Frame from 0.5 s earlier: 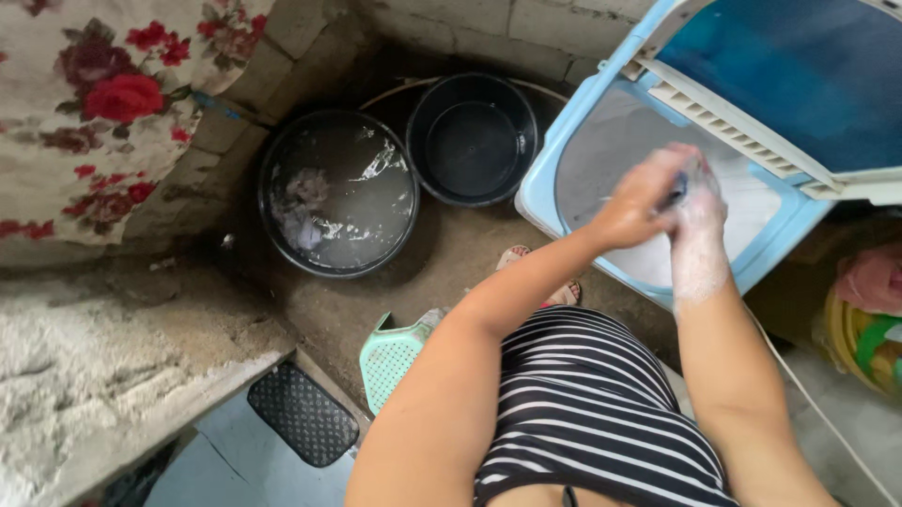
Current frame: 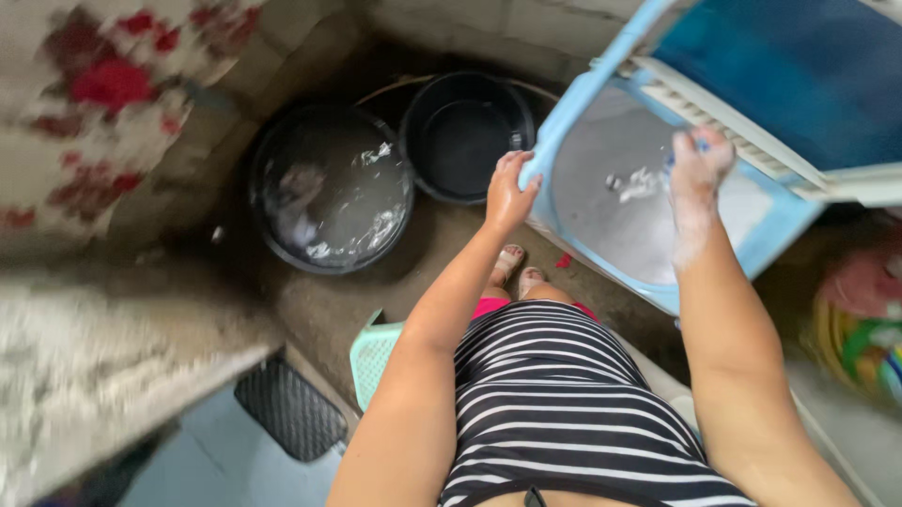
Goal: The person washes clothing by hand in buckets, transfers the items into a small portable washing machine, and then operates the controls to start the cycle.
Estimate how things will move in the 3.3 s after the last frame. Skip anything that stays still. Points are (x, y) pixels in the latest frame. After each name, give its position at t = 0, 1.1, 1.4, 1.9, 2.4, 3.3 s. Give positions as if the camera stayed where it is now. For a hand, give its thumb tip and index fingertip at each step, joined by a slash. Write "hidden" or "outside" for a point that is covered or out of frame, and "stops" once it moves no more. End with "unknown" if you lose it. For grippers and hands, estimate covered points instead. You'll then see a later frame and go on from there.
small blue patterned garment: (699, 146) (335, 198) stops
left hand: (537, 181)/(530, 157) (289, 345)/(273, 346) (253, 322)/(239, 321) (249, 257)/(238, 250) (277, 222)/(273, 212) (357, 249)/(352, 247)
right hand: (678, 130)/(686, 137) (358, 169)/(351, 148) (345, 169)/(343, 163) (361, 119)/(360, 119) (349, 152)/(348, 149) (362, 235)/(364, 232)

